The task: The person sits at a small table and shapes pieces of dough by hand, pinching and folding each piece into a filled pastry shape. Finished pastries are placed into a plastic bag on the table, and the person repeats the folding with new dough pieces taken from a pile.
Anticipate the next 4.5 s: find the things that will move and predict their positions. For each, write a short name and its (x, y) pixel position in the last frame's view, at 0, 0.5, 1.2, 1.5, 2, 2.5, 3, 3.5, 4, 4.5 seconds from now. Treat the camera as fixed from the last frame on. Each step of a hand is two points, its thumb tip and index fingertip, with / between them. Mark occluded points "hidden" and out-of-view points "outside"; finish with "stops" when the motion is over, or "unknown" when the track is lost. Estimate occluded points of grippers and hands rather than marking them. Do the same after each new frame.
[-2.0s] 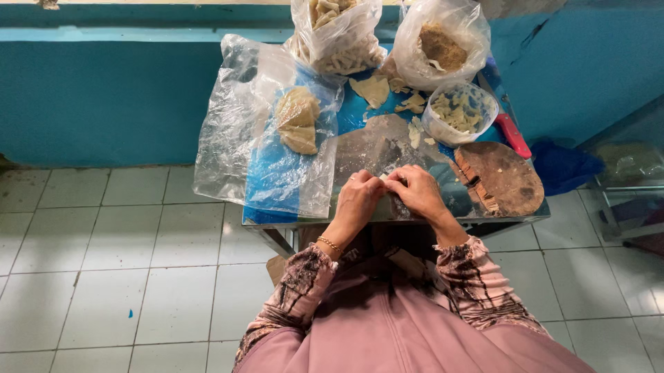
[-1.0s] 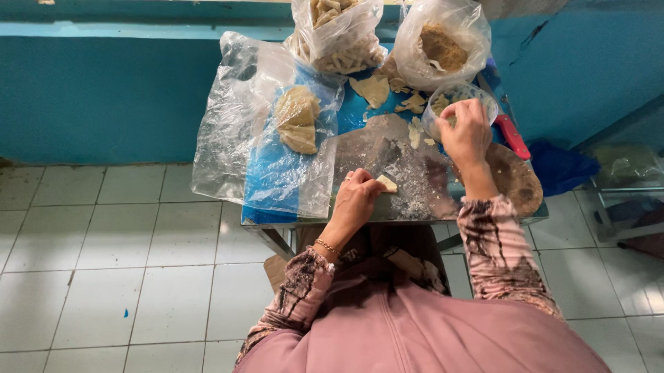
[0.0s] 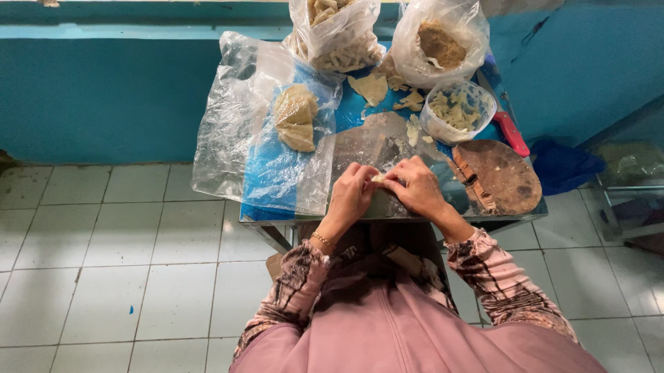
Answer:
small rolled pastry: (379, 180) (379, 179) (373, 120) hidden hidden hidden hidden hidden hidden hidden
thin stack of dough wrappers: (368, 88) (368, 88) (368, 88) (368, 88) (362, 86) (362, 81) (367, 151) (378, 168) (386, 151) (380, 152)
dough wrapper for a filled pastry: hidden hidden hidden hidden hidden hidden (377, 84) (372, 83) (413, 110) (391, 178)
left hand: (371, 183)/(375, 176) (377, 178)/(375, 173) (370, 159)/(369, 158) (377, 170)/(375, 170) (381, 174)/(379, 174) (375, 168)/(373, 170) (373, 159)/(376, 153) (367, 171)/(370, 150) (366, 148)/(369, 128) (378, 171)/(379, 166)
right hand: (385, 183)/(388, 179) (389, 180)/(385, 174) (387, 121)/(384, 116) outside (368, 94)/(374, 92) (366, 83)/(372, 83) (377, 163)/(377, 157) (372, 85)/(375, 82) (424, 109)/(422, 105) (397, 176)/(393, 171)

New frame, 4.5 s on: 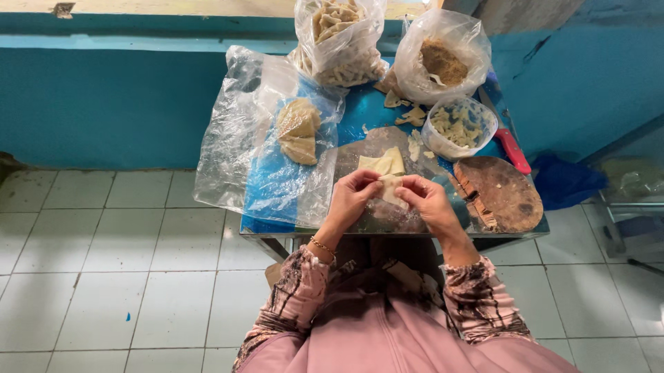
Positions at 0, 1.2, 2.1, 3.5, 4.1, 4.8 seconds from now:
dough wrapper for a filled pastry: (392, 192) (392, 218) (386, 197) (385, 207) stops
left hand: (379, 184)/(381, 179) (382, 207)/(386, 204) (371, 209)/(376, 204) (381, 228)/(381, 211) (381, 230)/(381, 211) (380, 236)/(381, 217)
right hand: (398, 190)/(394, 184) (404, 209)/(398, 210) (398, 212)/(386, 201) (423, 185)/(402, 175) (409, 203)/(385, 195) (439, 90)/(445, 83)

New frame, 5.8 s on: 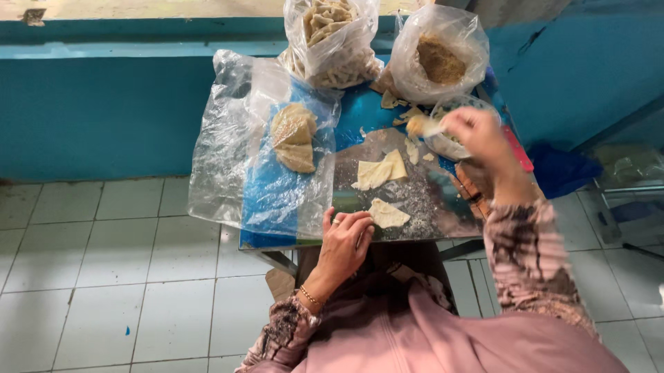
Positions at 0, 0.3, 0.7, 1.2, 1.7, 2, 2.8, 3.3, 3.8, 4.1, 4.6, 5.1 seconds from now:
small plastic spoon: (427, 126) (400, 202) (397, 207) (433, 144) (439, 108) (443, 83) stops
left hand: (371, 230)/(371, 224) (373, 224)/(374, 211) (379, 224)/(383, 207) (364, 223)/(361, 215) (376, 225)/(365, 214) (369, 219)/(363, 217) (376, 223)/(375, 219) (372, 207)/(373, 204) (375, 213)/(374, 207) (376, 212)/(377, 212) (378, 213)/(378, 210) (383, 211)/(382, 209)
right hand: (449, 124)/(446, 125) (412, 197)/(411, 194) (412, 206)/(407, 197) (453, 144)/(449, 142) (439, 65)/(446, 57) (402, 218)/(408, 214) (387, 228)/(385, 213) (381, 205)/(384, 201) (383, 209)/(383, 205) (387, 212)/(391, 209) (384, 205)/(387, 202) (389, 203)/(387, 200)

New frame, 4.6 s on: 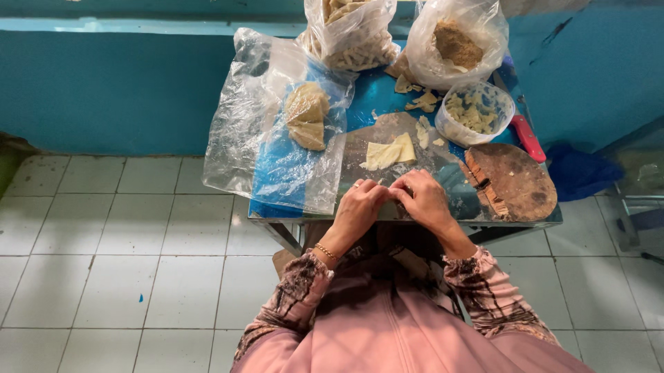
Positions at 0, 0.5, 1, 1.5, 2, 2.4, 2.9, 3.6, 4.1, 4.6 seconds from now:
thin stack of dough wrappers: (389, 152) (389, 152) (389, 152) (389, 152) (393, 155) (400, 150) (407, 153) (398, 148) stops
triangular dough wrapper: hidden hidden hidden hidden hidden hidden (378, 150) (394, 203) (384, 212) (378, 211)
triangular dough wrapper: hidden hidden hidden hidden hidden hidden hidden (406, 162) (402, 180) (386, 185)
left hand: (385, 197)/(385, 193) (390, 196)/(389, 193) (392, 180)/(385, 179) (375, 165)/(362, 157) (376, 155)/(372, 153) (388, 149)/(391, 147) (366, 142)/(368, 143) (384, 195)/(392, 186) (377, 202)/(379, 197) (371, 201)/(375, 197)
right hand: (392, 190)/(395, 187) (397, 188)/(395, 185) (395, 190)/(396, 178) (387, 7)/(390, 8) (396, 153)/(389, 139) (401, 141)/(401, 135) (420, 145)/(420, 142) (420, 172)/(407, 180) (408, 158)/(420, 159) (398, 138)/(396, 132)

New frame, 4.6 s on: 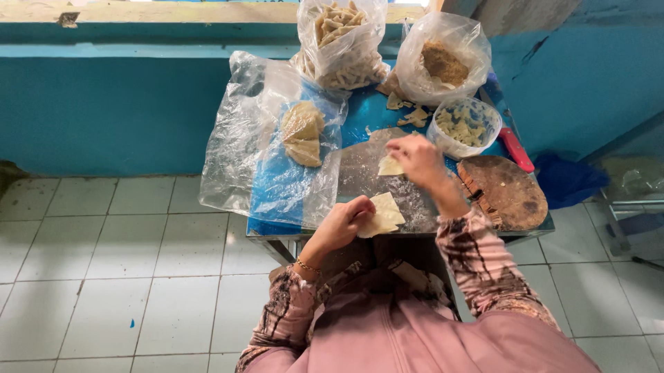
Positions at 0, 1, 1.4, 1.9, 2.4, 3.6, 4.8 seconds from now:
thin stack of dough wrappers: (390, 166) (395, 180) (394, 175) (386, 174) (393, 164) hidden (386, 154)
triangular dough wrapper: (376, 225) (388, 214) stops
triangular dough wrapper: hidden hidden hidden (368, 167) (345, 170) (348, 179) (373, 155)
left hand: (367, 215)/(371, 211) (391, 170)/(387, 163) (393, 180)/(389, 177) (364, 169)/(368, 168) (339, 166)/(342, 165) (343, 176)/(346, 174) (363, 165)/(362, 160)
right hand: (391, 152)/(389, 146) (410, 177)/(406, 173) (404, 188)/(400, 183) (398, 185)/(396, 162) (408, 165)/(408, 159) (382, 155)/(384, 151) (389, 136)/(381, 131)

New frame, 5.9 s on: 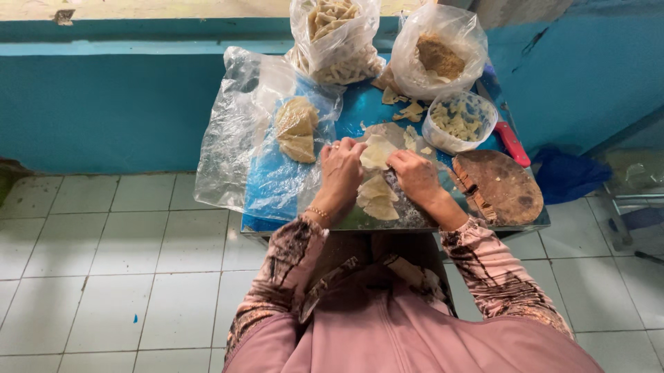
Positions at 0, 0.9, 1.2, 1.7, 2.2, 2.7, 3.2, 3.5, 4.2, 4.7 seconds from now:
triangular dough wrapper: (381, 210) (381, 210) (381, 210) (388, 193) (374, 181) stops
triangular dough wrapper: (376, 190) (381, 177) (374, 168) stops
left hand: (360, 158)/(367, 145) (378, 175)/(371, 164) (370, 195)/(366, 189) (375, 192)/(372, 187) (367, 185)/(370, 180) (391, 170)/(398, 166) (469, 146)/(435, 105) (465, 146)/(430, 108) (437, 151)/(427, 108) (370, 184)/(374, 177)
right hand: (397, 166)/(390, 163) (386, 171)/(386, 166) (379, 159)/(380, 156) (389, 181)/(390, 176) (402, 158)/(398, 152) (468, 123)/(462, 114) (481, 120)/(462, 118) (467, 141)/(458, 135) (477, 129)/(461, 119) (399, 182)/(380, 170)

